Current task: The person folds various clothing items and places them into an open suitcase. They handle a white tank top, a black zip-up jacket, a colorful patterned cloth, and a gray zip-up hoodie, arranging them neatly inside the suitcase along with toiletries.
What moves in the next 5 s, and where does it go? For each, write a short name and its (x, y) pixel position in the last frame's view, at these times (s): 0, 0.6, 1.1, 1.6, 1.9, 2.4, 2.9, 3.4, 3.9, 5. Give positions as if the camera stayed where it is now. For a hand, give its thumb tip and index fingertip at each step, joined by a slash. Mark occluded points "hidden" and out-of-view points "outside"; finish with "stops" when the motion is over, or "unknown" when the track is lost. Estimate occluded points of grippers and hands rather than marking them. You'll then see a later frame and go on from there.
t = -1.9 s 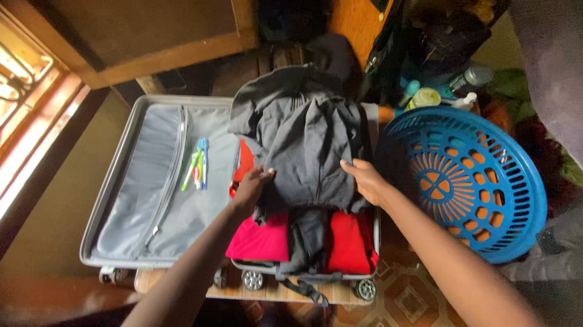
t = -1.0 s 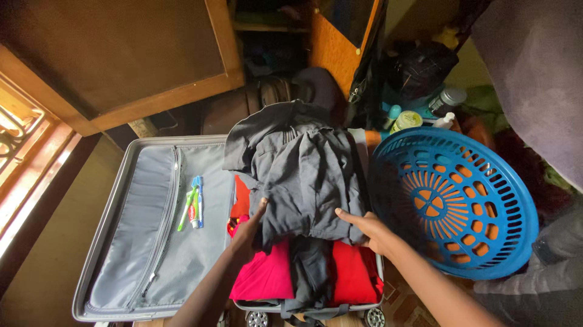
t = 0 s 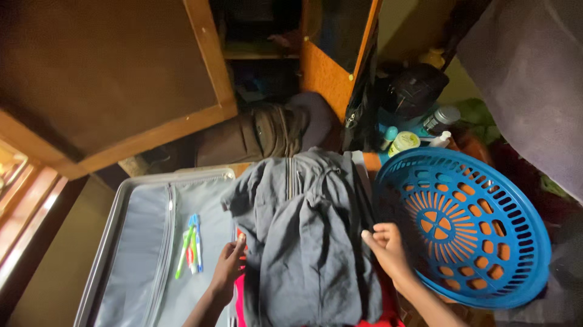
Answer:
gray zip-up hoodie: (305, 243) (302, 225) (296, 204) (300, 209) (307, 225) (309, 230) (302, 216) (302, 207) (300, 241) (311, 247)
left hand: (240, 239)/(246, 248) (241, 182)/(252, 183) (222, 152)/(236, 153) (231, 149)/(240, 152) (267, 142)/(247, 136) (267, 160)/(263, 153) (266, 149)/(268, 155) (260, 141)/(253, 133) (245, 193)/(241, 188) (274, 238)/(271, 202)
right hand: (364, 236)/(373, 231) (335, 176)/(347, 176) (347, 144)/(342, 148) (342, 135)/(341, 133) (321, 146)/(321, 138) (321, 157)/(323, 155) (319, 150)/(319, 148) (319, 142)/(326, 129) (354, 197)/(357, 194) (348, 228)/(343, 193)

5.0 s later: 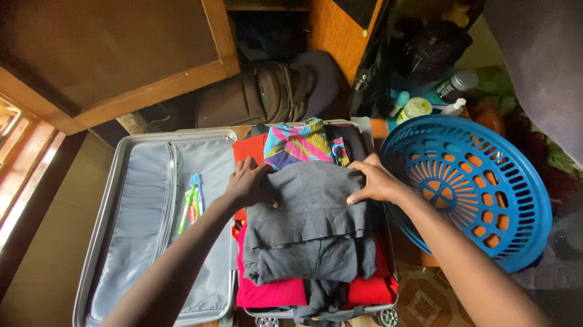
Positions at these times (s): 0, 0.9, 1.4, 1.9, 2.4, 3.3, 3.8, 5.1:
gray zip-up hoodie: (310, 220) (307, 199) (308, 224) (309, 225) (316, 212) (305, 189) (310, 185) (316, 184)
left hand: (272, 208)/(271, 171) (267, 172)/(267, 155) (262, 257)/(271, 238) (277, 233)/(278, 194) (278, 236)/(286, 203) (291, 182)/(269, 165) (316, 138)/(304, 120) (308, 143)/(295, 125)
right hand: (350, 202)/(347, 166) (352, 167)/(345, 153) (354, 241)/(350, 229) (339, 226)/(337, 195) (355, 197)/(341, 168) (282, 137)/(301, 114) (300, 143)/(302, 120) (317, 103)/(313, 112)

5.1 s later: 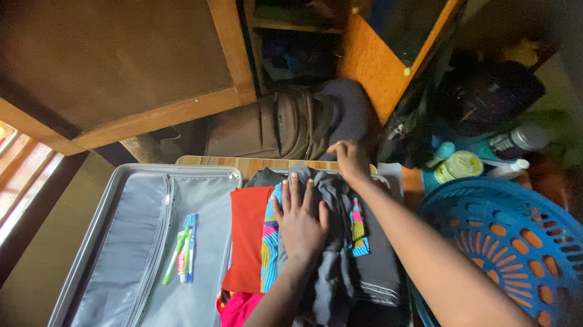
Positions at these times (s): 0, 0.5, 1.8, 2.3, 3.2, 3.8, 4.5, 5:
gray zip-up hoodie: (328, 245) (328, 232) (316, 249) (314, 243) (305, 239) stops
gray suitcase strap with clip: hidden hidden (314, 184) (312, 190) (329, 215) (321, 194) (314, 199) (318, 204)
left hand: (322, 204)/(309, 180) (321, 200)/(308, 176) (312, 201)/(304, 174) (306, 255)/(307, 229) outside outside (314, 271)/(321, 285) (317, 269)/(308, 284)
right hand: (338, 145)/(332, 154) (325, 163)/(336, 159) (320, 202)/(317, 194) (316, 209)/(311, 201) (326, 258)/(326, 223) (315, 241)/(316, 211) (313, 221)/(307, 212) (319, 237)/(310, 221)

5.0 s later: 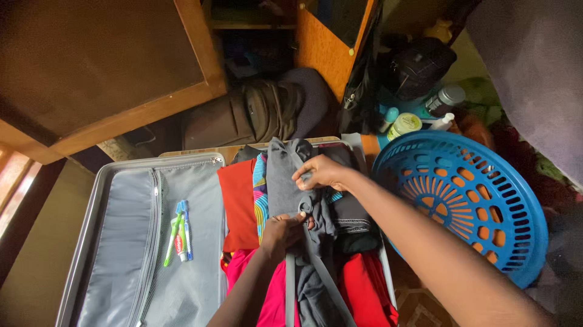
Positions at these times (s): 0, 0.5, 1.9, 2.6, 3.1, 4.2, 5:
gray suitcase strap with buckle: (304, 247) (302, 246) (307, 241) (306, 238) (304, 240) (311, 242) (317, 238)
left hand: (305, 211)/(299, 223) (295, 210)/(304, 213) (306, 206)/(297, 203) (306, 203)/(299, 201) (306, 205)/(301, 203) (312, 207)/(304, 205) (322, 204)/(312, 201)
right hand: (303, 188)/(294, 179) (297, 183)/(292, 178) (303, 201)/(301, 196) (311, 189)/(299, 189) (313, 194)/(302, 196) (306, 193)/(305, 190) (317, 195)/(310, 191)

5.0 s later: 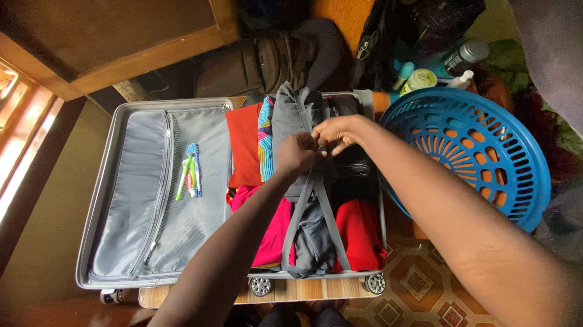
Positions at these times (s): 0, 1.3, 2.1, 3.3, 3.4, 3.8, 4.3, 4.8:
left hand: (322, 156)/(312, 152) (313, 159)/(300, 163) (311, 157)/(303, 161) (312, 174)/(303, 170) (313, 172)/(306, 168) (312, 165)/(300, 172) (313, 173)/(303, 174) (312, 168)/(305, 170)
right hand: (318, 148)/(312, 145) (304, 145)/(303, 142) (300, 149)/(302, 144) (309, 148)/(302, 148) (308, 149)/(301, 148) (303, 147)/(296, 142) (312, 152)/(304, 150) (306, 147)/(300, 144)

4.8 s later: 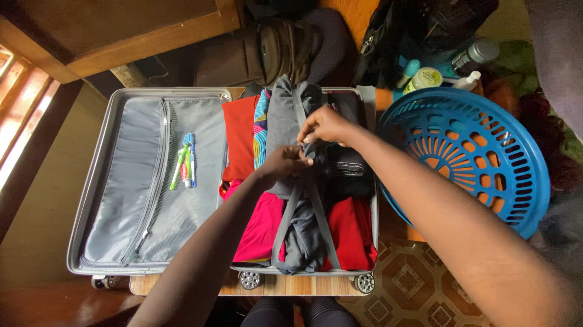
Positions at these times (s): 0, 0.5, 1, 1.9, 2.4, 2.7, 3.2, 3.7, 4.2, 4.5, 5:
gray suitcase strap with clip: (301, 116) (303, 115) (300, 114) (306, 122) (310, 118) (308, 120) (307, 128) (303, 126) (304, 106) (292, 103) hidden
left hand: (312, 162)/(305, 164) (311, 162)/(307, 164) (310, 156)/(303, 162) (312, 152)/(309, 154) (310, 132)/(310, 136) (311, 138)/(305, 142) (313, 151)/(302, 150) (307, 147)/(301, 149) (300, 111)/(306, 119) (291, 116)/(294, 116) (301, 116)/(282, 112)
right hand: (307, 140)/(300, 137) (310, 143)/(302, 139) (303, 141)/(299, 137) (310, 144)/(316, 136) (309, 167)/(314, 163) (311, 165)/(313, 168) (314, 165)/(313, 170) (311, 164)/(310, 173) (303, 157)/(310, 170) (307, 153)/(312, 168) (338, 168)/(330, 171)

